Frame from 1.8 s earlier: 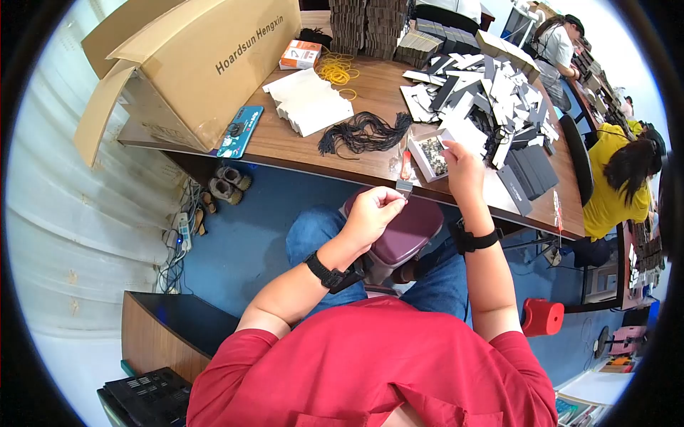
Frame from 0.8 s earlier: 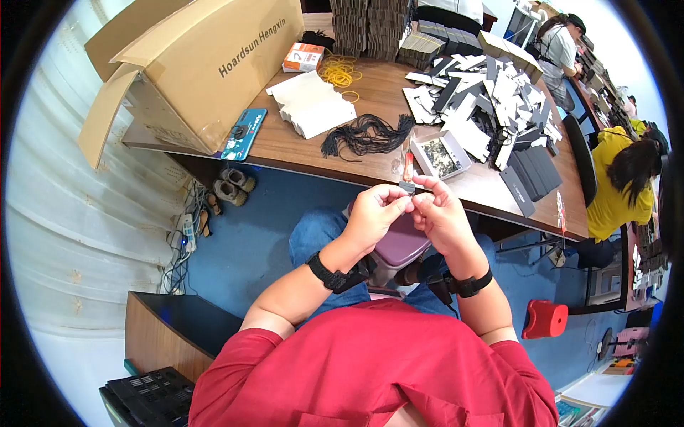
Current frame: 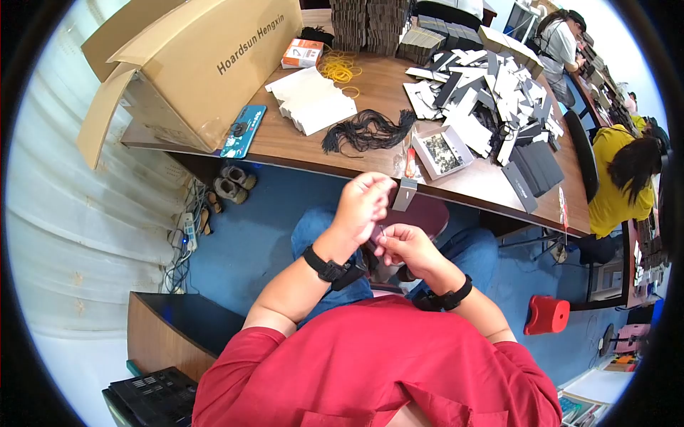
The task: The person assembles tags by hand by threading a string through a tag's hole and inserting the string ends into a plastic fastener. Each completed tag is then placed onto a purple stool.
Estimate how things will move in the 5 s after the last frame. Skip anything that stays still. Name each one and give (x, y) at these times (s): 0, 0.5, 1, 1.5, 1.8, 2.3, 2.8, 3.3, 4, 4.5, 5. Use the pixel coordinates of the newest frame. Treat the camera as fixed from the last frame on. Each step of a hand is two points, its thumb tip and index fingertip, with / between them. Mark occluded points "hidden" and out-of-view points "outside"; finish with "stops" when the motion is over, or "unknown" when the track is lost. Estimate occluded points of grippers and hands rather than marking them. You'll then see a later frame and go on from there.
black tag string: (381, 222) (374, 222) (409, 218) (414, 201) (415, 204) (393, 221) (392, 212) (391, 208) (392, 205) (407, 195) (406, 194)
left hand: (386, 182)/(389, 185) (323, 162)/(324, 163) (406, 201)/(407, 204) (407, 207)/(409, 208) (411, 208)/(414, 211) (406, 191)/(406, 195) (393, 185)/(394, 189) (386, 179)/(387, 183) (380, 181)/(382, 184) (398, 197)/(399, 200) (401, 193)/(400, 196)
right hand: (381, 239)/(377, 241) (414, 236)/(408, 235) (415, 212)/(415, 196) (420, 206)/(416, 189) (421, 204)/(417, 184) (400, 231)/(397, 213) (399, 229)/(398, 232) (400, 217)/(395, 219) (408, 212)/(400, 215) (415, 193)/(415, 190) (413, 197)/(414, 194)

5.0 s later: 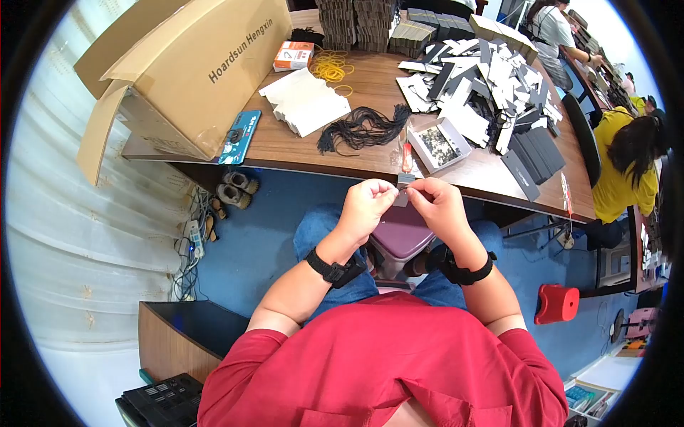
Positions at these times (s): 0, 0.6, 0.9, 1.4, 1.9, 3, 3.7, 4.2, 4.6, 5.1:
black tag string: (403, 190) (402, 192) (405, 193) (405, 193) (403, 197) (411, 197) (414, 198) (412, 208) (418, 212) (417, 205)
left hand: (397, 189)/(397, 192) (397, 196)/(396, 196) (401, 198)/(403, 193) (401, 198)/(402, 196) (401, 201)/(402, 198) (404, 199)/(407, 204) (410, 203)/(411, 199) (412, 211)/(408, 208) (419, 216)/(421, 213) (417, 208)/(417, 203)
right hand: (410, 192)/(411, 189) (406, 195)/(406, 192) (410, 192)/(408, 192) (409, 193)/(407, 194) (411, 201)/(407, 188) (421, 200)/(421, 195) (421, 206)/(425, 204) (420, 212)/(422, 209) (429, 210)/(427, 219) (422, 212)/(425, 206)

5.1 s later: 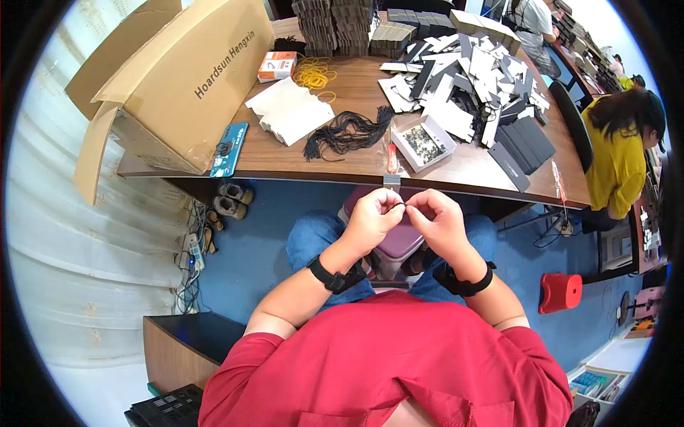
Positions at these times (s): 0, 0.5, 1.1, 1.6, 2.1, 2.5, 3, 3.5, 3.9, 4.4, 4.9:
black tag string: (402, 205) (388, 233) (405, 196) (405, 206) (413, 206) (413, 205) (413, 211) (406, 206) (414, 201) (417, 198) (415, 192)
small plastic fastener: hidden hidden hidden hidden hidden hidden hidden (418, 207) (417, 202) (426, 198) (428, 191)
left hand: (402, 207)/(402, 203) (397, 200)/(400, 201) (398, 199)/(401, 193) (409, 212)/(411, 205) (408, 210)/(416, 206) (407, 207)/(414, 204) (408, 212)/(416, 213) (406, 211)/(406, 207) (406, 206)/(406, 204) (417, 206)/(416, 202) (413, 197)/(415, 193)
right hand: (407, 211)/(410, 205) (413, 201)/(413, 196) (413, 201)/(416, 197) (416, 206)/(418, 207) (422, 205)/(420, 207) (431, 205)/(429, 197) (424, 214)/(423, 208) (435, 192)/(424, 199) (421, 202)/(419, 200) (432, 199)/(429, 198) (447, 180)/(430, 185)

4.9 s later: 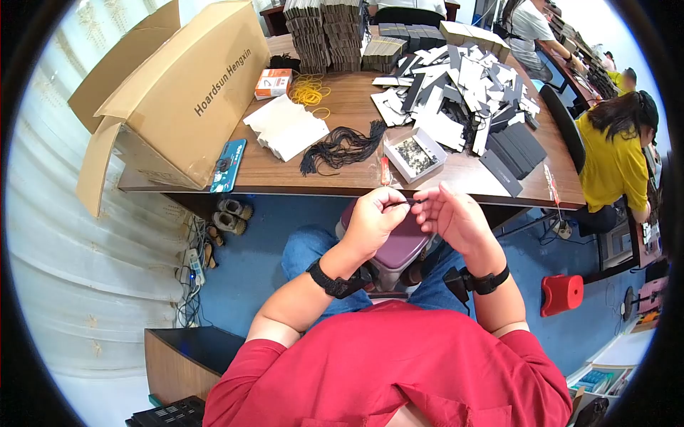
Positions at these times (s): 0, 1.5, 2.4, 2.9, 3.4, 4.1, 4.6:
black tag string: (406, 202) (417, 200) (424, 204) (411, 217) (388, 238) (390, 237) (390, 226)
small plastic fastener: (418, 201) (421, 200) (426, 202) (431, 217) hidden hidden hidden
left hand: (405, 207)/(407, 203) (414, 204)/(417, 199) (412, 209)/(412, 210) (388, 218)/(390, 222) (385, 235)/(387, 241) (391, 236)/(389, 237) (382, 217)/(382, 217)
right hand: (436, 189)/(420, 194) (421, 204)/(421, 203) (427, 209)/(429, 203) (434, 219)/(438, 218) (391, 241)/(392, 236) (393, 240)/(393, 236) (400, 218)/(398, 220)

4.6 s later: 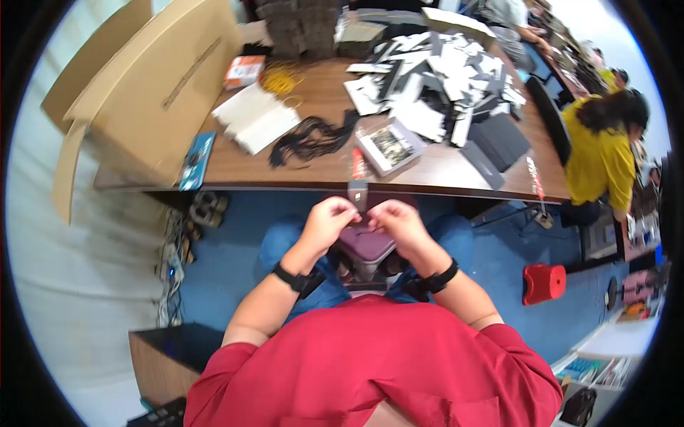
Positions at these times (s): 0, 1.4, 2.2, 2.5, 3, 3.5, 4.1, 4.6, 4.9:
white paper tag: (358, 199) (358, 199) (346, 201) (349, 202) (351, 205) (352, 206) (350, 205) (353, 219) (352, 219)
black tag string: (363, 221) (360, 215) (360, 206) (357, 205) (358, 206) (358, 206) (358, 205) (356, 219) (353, 221)
left hand: (354, 212)/(354, 212) (359, 221)/(360, 220) (361, 221)/(363, 223) (361, 220)/(365, 222) (361, 219)/(365, 222) (361, 219)/(364, 222) (361, 220)/(366, 222) (354, 225)/(359, 229) (346, 227)/(351, 233)
right hand: (374, 212)/(372, 214) (360, 210)/(363, 212) (366, 199)/(364, 191) (364, 194)/(362, 191) (368, 204)/(365, 195) (365, 203)/(366, 194) (362, 201)/(364, 196) (356, 212)/(359, 211) (359, 205)/(359, 208)

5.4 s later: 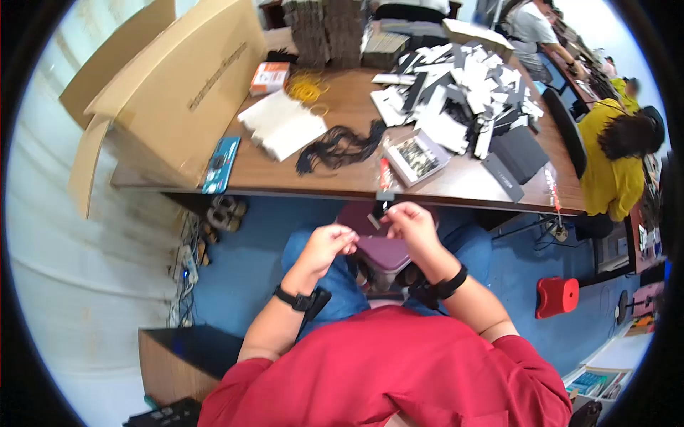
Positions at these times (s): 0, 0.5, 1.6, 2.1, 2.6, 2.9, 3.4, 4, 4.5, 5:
white paper tag: (374, 221) (386, 229) hidden (373, 293) (384, 274) (383, 248) (403, 268) (423, 189) (437, 130) (443, 131)
black tag string: (369, 230) (379, 234) (377, 251) (381, 259) (412, 240) (411, 217) (423, 249) hidden hidden hidden
left hand: (352, 235)/(355, 240) (363, 241)/(365, 247) (371, 252)/(384, 252) (382, 272)/(389, 265) (401, 260)/(405, 252) (400, 242)/(404, 243) (402, 266)/(393, 277) (343, 227)/(344, 213) (304, 199)/(301, 191) (291, 157)/(287, 144)
right hand: (390, 211)/(388, 213) (408, 211)/(406, 215) (386, 260)/(383, 251) (387, 262)/(384, 264) (435, 211)/(428, 220) (442, 183)/(441, 197) (427, 210)/(431, 225) (458, 181)/(457, 185) (454, 156)/(441, 125) (428, 215)/(439, 183)

